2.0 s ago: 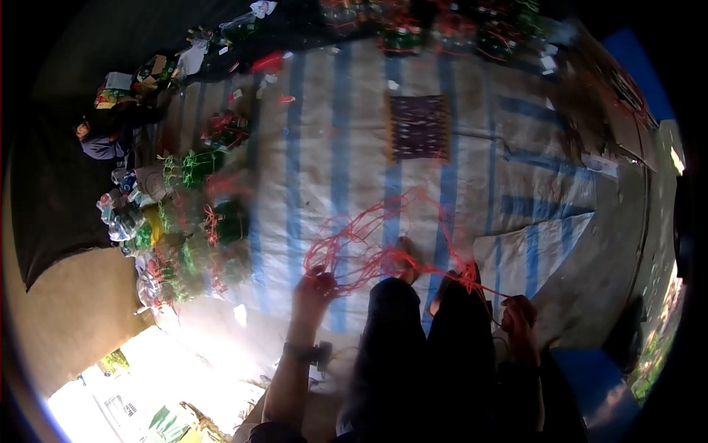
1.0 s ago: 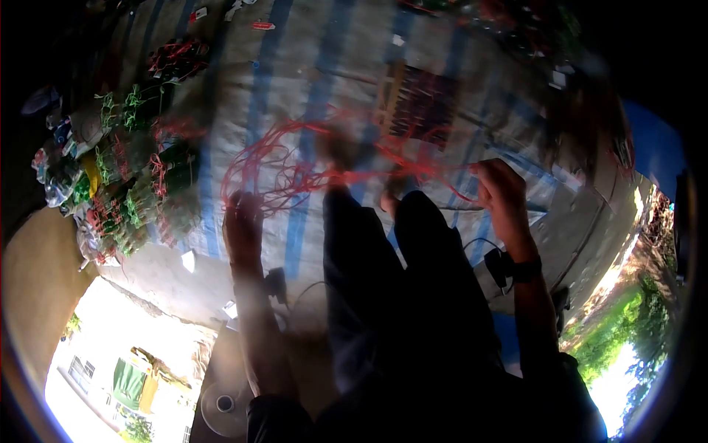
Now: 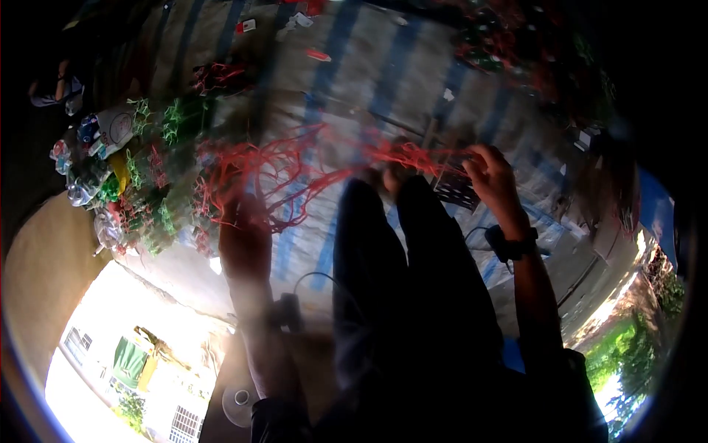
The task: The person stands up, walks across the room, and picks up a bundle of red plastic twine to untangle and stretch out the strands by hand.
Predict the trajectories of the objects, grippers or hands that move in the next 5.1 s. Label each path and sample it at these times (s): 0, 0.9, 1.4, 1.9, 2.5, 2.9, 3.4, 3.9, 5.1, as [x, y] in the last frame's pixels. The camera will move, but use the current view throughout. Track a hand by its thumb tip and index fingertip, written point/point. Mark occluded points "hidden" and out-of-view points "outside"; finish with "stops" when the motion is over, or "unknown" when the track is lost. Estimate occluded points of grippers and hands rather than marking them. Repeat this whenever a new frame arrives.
bundle of red plastic twine: [304, 166] [253, 97] [285, 58] [343, 25] [356, 41] [363, 41] [376, 32] [434, 50] hidden
left hand: [242, 203]/[240, 184] [216, 112]/[226, 103] [253, 81]/[251, 76] [297, 69]/[302, 70] [321, 77]/[324, 77] [309, 70]/[313, 63] [314, 60]/[318, 52] [419, 41]/[418, 40] unknown
right hand: [463, 159]/[467, 146] [301, 87]/[293, 69] [360, 48]/[365, 51] [419, 7]/[422, 13] [397, 25]/[399, 28] [390, 24]/[393, 27] [415, 22]/[416, 25] [433, 28]/[432, 34] unknown

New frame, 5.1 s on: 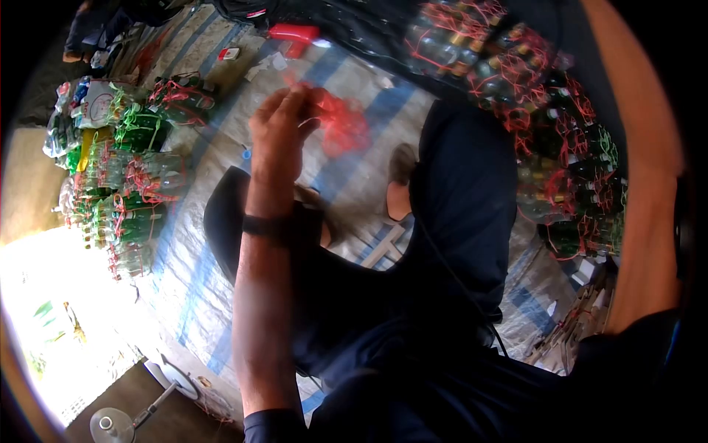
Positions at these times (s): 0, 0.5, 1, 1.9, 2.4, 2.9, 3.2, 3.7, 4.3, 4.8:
bundle of red plastic twine: hidden hidden [337, 134] [328, 151] [327, 168] [318, 176] [306, 167] [298, 151] [286, 118] [275, 120]

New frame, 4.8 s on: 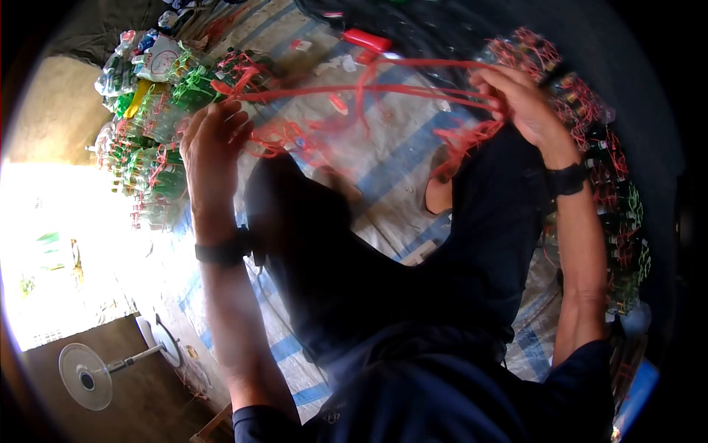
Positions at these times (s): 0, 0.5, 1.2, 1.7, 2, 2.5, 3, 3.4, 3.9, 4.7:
bundle of red plastic twine: [365, 97] [340, 108] [317, 108] [324, 105] [301, 118] [314, 134] [320, 143] [331, 158] [353, 179] [356, 148]
left hand: [220, 104]/[231, 100] [208, 125]/[209, 123] [194, 114]/[200, 117] [196, 108]/[207, 112] [207, 99]/[221, 99] [236, 89]/[251, 91] [253, 98]/[267, 99] [266, 105]/[279, 110] [199, 113]/[211, 110] [122, 128]/[130, 115]
right hand: [484, 67]/[474, 78] [522, 56]/[511, 60] [539, 67]/[529, 71] [522, 76]/[518, 77] [461, 88]/[449, 62] [339, 117]/[348, 93] [342, 120]/[342, 122] [367, 120]/[365, 119] [449, 67]/[437, 63] [543, 63]/[535, 58]

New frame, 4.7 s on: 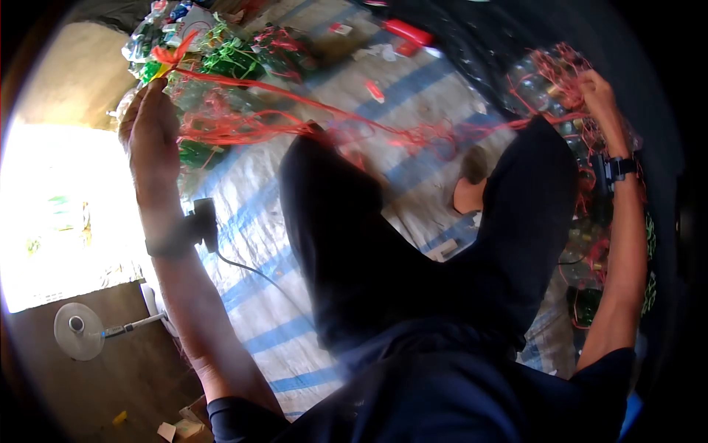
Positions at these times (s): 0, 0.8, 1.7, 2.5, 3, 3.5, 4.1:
bundle of red plastic twine: [404, 135] [421, 124] [454, 131] [447, 140] [449, 133] [448, 134] [442, 145]
left hand: [156, 83]/[165, 71] [408, 54]/[412, 60] [338, 74]/[335, 79] [268, 101]/[268, 97] [211, 150]/[213, 144] [180, 195]/[184, 191] [161, 226]/[164, 232]
right hand: [584, 82]/[577, 75] [429, 73]/[419, 73] [560, 29]/[552, 40] [595, 48]/[586, 53] [601, 59]/[595, 67] [610, 72]/[606, 77] [620, 88]/[615, 89]

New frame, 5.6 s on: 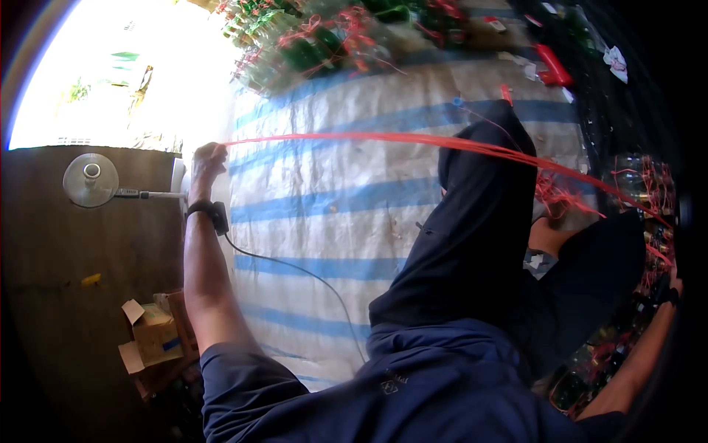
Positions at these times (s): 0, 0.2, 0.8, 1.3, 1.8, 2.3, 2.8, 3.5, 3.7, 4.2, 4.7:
bundle of red plastic twine: [542, 183] [543, 184] [596, 192] [616, 204] [615, 209] [608, 204] [583, 194] [558, 181] [571, 186] [556, 181] [560, 171]
left hand: [221, 142]/[224, 148] [228, 148]/[231, 156] [198, 154]/[201, 159] [274, 89]/[288, 72] [432, 19]/[442, 5] [623, 114]/[617, 132] [486, 24]/[473, 33] [380, 45]/[368, 60] [454, 50]/[438, 65] [535, 85]/[517, 93] [383, 65]/[377, 84]

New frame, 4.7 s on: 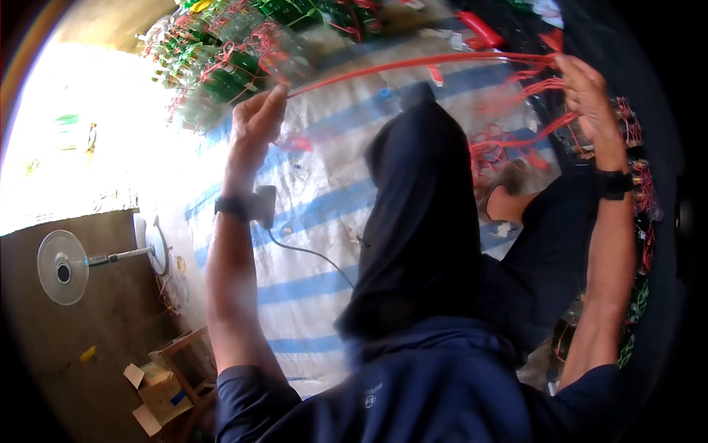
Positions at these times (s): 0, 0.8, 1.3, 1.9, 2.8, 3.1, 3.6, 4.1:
bundle of red plastic twine: [496, 144] [496, 149] [496, 149] [500, 153] [517, 150] [508, 151] [522, 162] [546, 158]
left hand: [280, 87]/[279, 109] [241, 137]/[240, 161] [248, 160]/[270, 162] [271, 187]/[274, 185] [184, 152]/[169, 143] [387, 52]/[389, 35] [440, 55]/[433, 64] [262, 106]/[266, 121]
right hand: [558, 54]/[553, 61] [579, 62]/[574, 66] [581, 64]/[577, 68] [578, 65]/[575, 69] [545, 56]/[537, 65] [473, 76]/[473, 87] [488, 74]/[488, 89] [565, 92]/[563, 112]

